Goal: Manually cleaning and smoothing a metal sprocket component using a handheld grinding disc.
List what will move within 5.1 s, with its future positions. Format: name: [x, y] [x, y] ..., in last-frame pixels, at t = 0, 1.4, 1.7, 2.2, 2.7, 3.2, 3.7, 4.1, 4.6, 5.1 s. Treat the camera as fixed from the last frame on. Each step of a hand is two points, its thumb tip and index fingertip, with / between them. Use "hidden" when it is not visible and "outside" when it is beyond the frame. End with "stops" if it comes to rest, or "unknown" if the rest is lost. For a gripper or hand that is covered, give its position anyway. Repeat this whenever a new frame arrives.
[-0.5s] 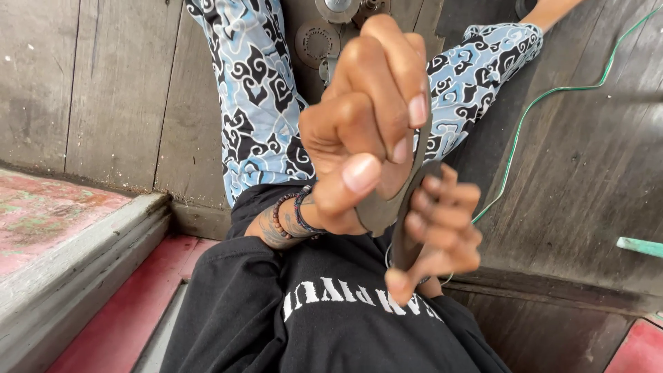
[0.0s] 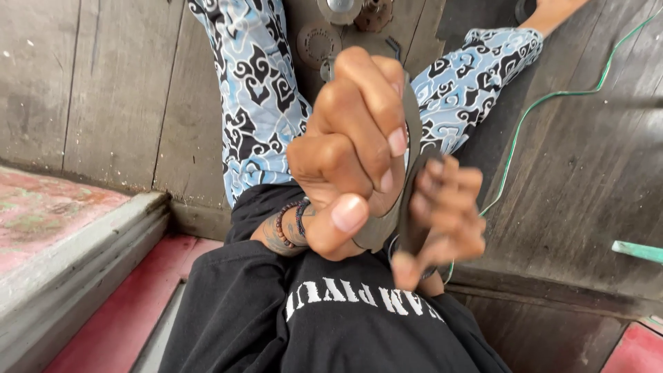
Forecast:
flat metal sprocket ring: [394, 166] [382, 149] [368, 152] [369, 152] [372, 154] [378, 165] [374, 172] [361, 152] [388, 133] [406, 132]
dark brown grinding disc: [416, 205] [403, 232] [393, 206] [394, 202] [395, 211] [397, 225] [394, 222] [396, 212] [449, 212] [454, 216]
left hand: [371, 210]/[373, 204] [372, 247]/[375, 229] [371, 255]/[368, 234] [376, 254]/[369, 231] [370, 237]/[359, 223] [371, 263]/[360, 246] [347, 266]/[349, 246] [303, 137]/[307, 154] [344, 64]/[332, 93] [382, 75]/[427, 55]
right hand: [398, 275]/[408, 215] [405, 308]/[407, 239] [401, 292]/[390, 234] [399, 272]/[389, 215] [395, 283]/[388, 228] [395, 291]/[395, 236] [392, 291]/[391, 234] [371, 253]/[380, 210] [509, 210]/[455, 176] [515, 211]/[448, 167]

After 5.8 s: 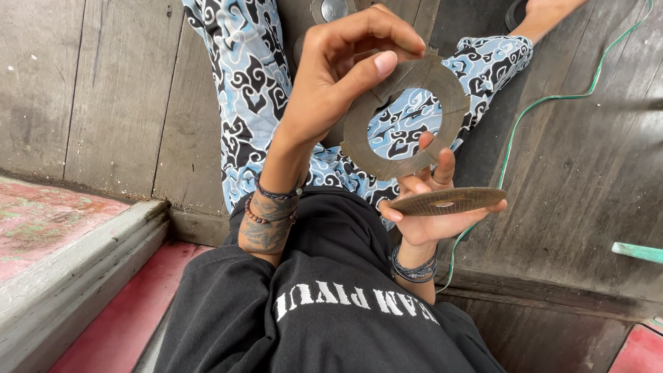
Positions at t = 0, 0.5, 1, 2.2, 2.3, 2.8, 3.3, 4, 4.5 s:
flat metal sprocket ring: [405, 119] [411, 114] [405, 114] [462, 105] [462, 105] [449, 99] [401, 118] [402, 57] [389, 68]
dark brown grinding disc: [446, 202] [450, 191] [447, 194] [482, 180] [482, 180] [473, 173] [450, 172] [455, 167] [464, 159]
left hand: [394, 64]/[414, 55] [391, 76]/[405, 11] [400, 74]/[410, 13] [412, 112]/[425, 66] [414, 113]/[426, 69] [420, 123]/[428, 84] [409, 84]/[437, 86] [365, 35]/[399, 48] [338, 9]/outside
right hand: [505, 199]/[446, 153] [505, 197]/[451, 137] [502, 197]/[449, 140] [528, 193]/[496, 126] [529, 192]/[496, 126] [516, 182]/[485, 123] [502, 171]/[449, 132] [471, 148]/[465, 141] [474, 154]/[464, 119]

